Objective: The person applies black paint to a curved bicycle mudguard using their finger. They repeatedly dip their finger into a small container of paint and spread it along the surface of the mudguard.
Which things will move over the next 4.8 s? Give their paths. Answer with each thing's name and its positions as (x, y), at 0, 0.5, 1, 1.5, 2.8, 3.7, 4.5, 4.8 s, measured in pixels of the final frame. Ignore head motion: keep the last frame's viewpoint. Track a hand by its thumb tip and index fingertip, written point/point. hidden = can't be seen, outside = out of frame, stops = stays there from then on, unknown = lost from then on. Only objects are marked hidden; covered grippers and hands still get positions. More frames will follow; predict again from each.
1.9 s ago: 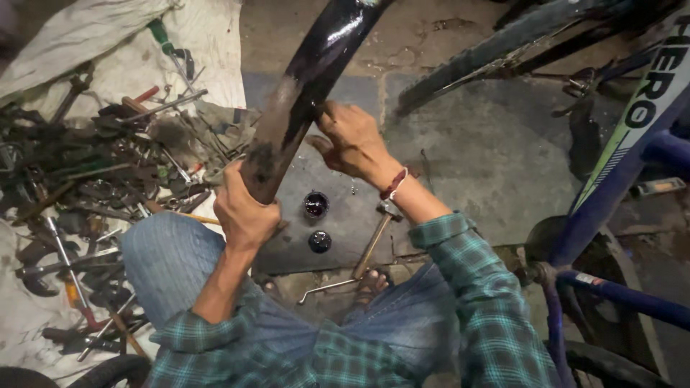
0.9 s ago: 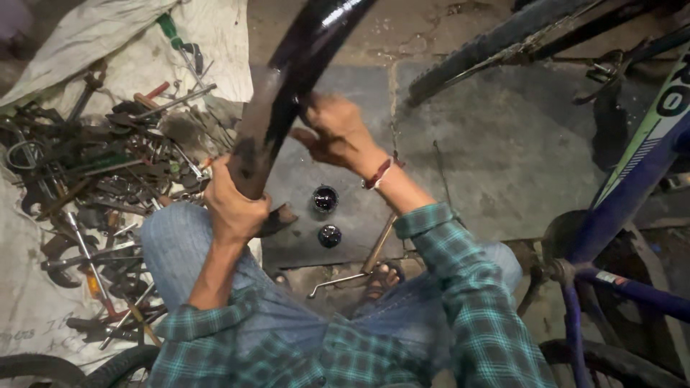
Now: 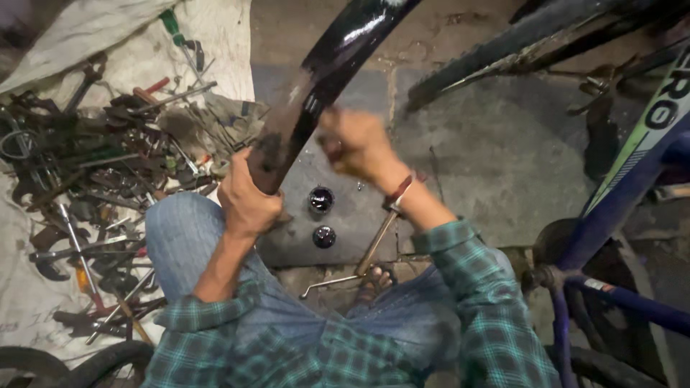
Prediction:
curved black bicycle mudguard: (315, 82) (315, 78) (316, 79) (315, 81) (298, 93) (300, 124) (312, 89) (310, 71)
left hand: (273, 184)/(248, 148) (272, 184)/(248, 149) (274, 185)/(250, 150) (270, 186)/(248, 151) (277, 179)/(247, 148) (276, 180)/(252, 147) (285, 186)/(252, 157) (296, 186)/(255, 165)
right hand: (325, 153)/(316, 136) (368, 98)/(358, 64) (324, 151)/(313, 144) (329, 140)/(311, 118) (346, 188)/(337, 170) (325, 210)/(314, 204) (330, 216)/(314, 201) (359, 162)/(352, 141)

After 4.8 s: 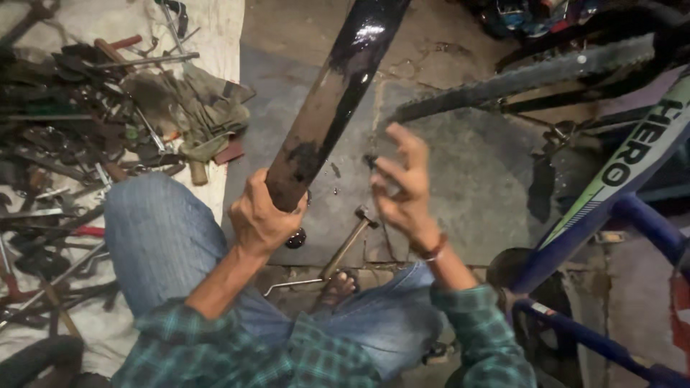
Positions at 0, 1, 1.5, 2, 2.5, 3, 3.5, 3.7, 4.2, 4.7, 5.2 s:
curved black bicycle mudguard: (343, 84) (333, 69) (336, 66) (336, 70) (337, 71) (341, 72) (340, 72) (336, 75) (331, 75) stops
right hand: (371, 181)/(372, 161) (371, 125)/(324, 127) (367, 132)/(319, 133) (394, 89)/(343, 67) (388, 94)/(346, 83) (360, 154)/(304, 163) (392, 97)/(337, 81) (361, 161)/(303, 166) (347, 173)/(302, 177) (349, 170)/(315, 174) (346, 153)/(321, 142)

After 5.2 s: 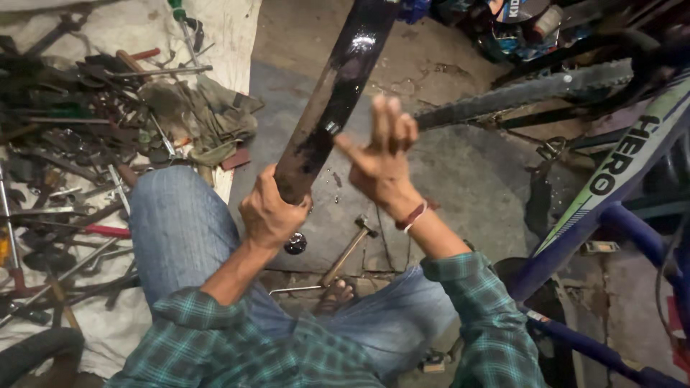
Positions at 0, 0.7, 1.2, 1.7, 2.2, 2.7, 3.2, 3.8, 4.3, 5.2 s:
curved black bicycle mudguard: (341, 86) (340, 87) (337, 89) (347, 98) (341, 98) (345, 97) (332, 98) (308, 89) (312, 85) (319, 95)
left hand: (305, 192)/(277, 164) (304, 192)/(275, 164) (302, 189)/(272, 164) (297, 195)/(272, 167) (296, 194)/(273, 166) (293, 195)/(273, 162) (290, 192)/(269, 159) (287, 181)/(259, 149) (289, 181)/(263, 149) (289, 185)/(265, 151)
right hand: (352, 156)/(330, 144) (353, 143)/(323, 132) (334, 175)/(312, 165) (357, 164)/(347, 156) (351, 172)/(338, 160) (333, 182)/(327, 180) (323, 184)/(318, 176) (341, 155)/(327, 150) (347, 156)/(339, 144) (341, 183)/(318, 173)

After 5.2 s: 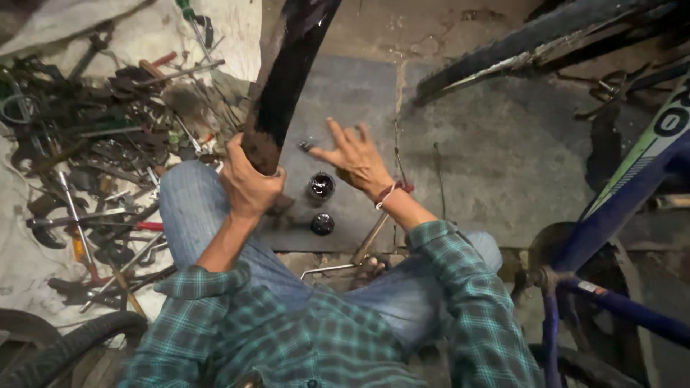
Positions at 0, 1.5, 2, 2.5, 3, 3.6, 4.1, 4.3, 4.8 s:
curved black bicycle mudguard: (291, 65) (220, 78) (217, 58) (259, 55) (285, 46) (336, 44) (330, 46) stops
left hand: (279, 164)/(245, 133) (308, 188)/(302, 166) (309, 184)/(304, 149) (322, 199)/(325, 167) (326, 200)/(335, 173) (340, 197)/(350, 182) stops
right hand: (339, 155)/(311, 147) (326, 190)/(312, 174) (323, 187)/(325, 171) (317, 186)/(314, 174) (337, 169)/(330, 150) (365, 65)/(319, 69) (368, 99)/(322, 113) (345, 105)/(312, 120) (355, 88)/(310, 100)

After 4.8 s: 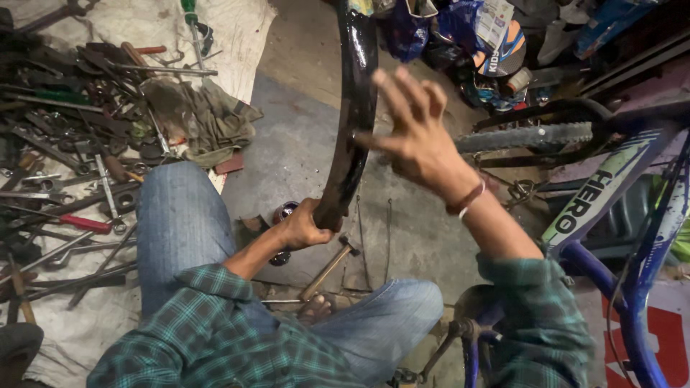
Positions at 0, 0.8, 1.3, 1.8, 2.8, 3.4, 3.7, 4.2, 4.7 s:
right hand: (387, 145)/(353, 143) (395, 139)/(370, 126) (396, 147)/(354, 136) (408, 142)/(383, 113) (403, 144)/(361, 139) (402, 147)/(361, 138) (376, 198)/(341, 202) (368, 190)/(339, 203) (387, 111)/(349, 103)

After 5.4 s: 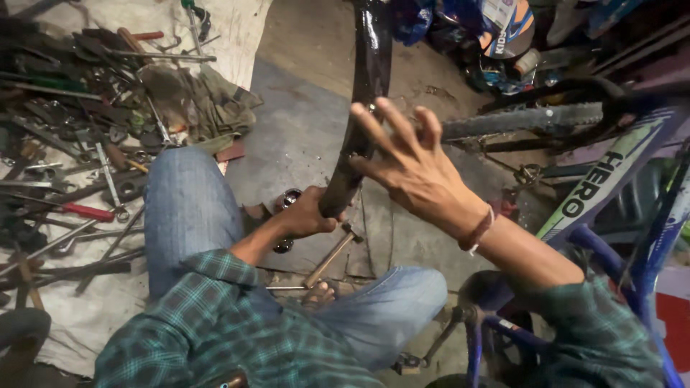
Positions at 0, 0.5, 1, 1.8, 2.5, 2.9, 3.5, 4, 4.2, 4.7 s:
curved black bicycle mudguard: (370, 86) (369, 94) (373, 91) (370, 106) (373, 97) (371, 100) (378, 98) (310, 80) (340, 81) (330, 83)
left hand: (334, 223)/(345, 208) (338, 224)/(344, 214) (340, 225)/(344, 217) (343, 223)/(349, 211) (341, 221)/(347, 211) (343, 223)/(346, 214) (341, 218)/(346, 209) (326, 199)/(333, 175) (327, 204)/(337, 181) (329, 200)/(337, 188)
right hand: (387, 150)/(356, 149) (388, 148)/(353, 149) (363, 186)/(331, 183) (379, 132)/(363, 125) (364, 198)/(330, 186) (394, 143)/(357, 137) (378, 209)/(358, 188) (480, 220)/(436, 157) (398, 199)/(383, 129) (306, 210)/(316, 162)

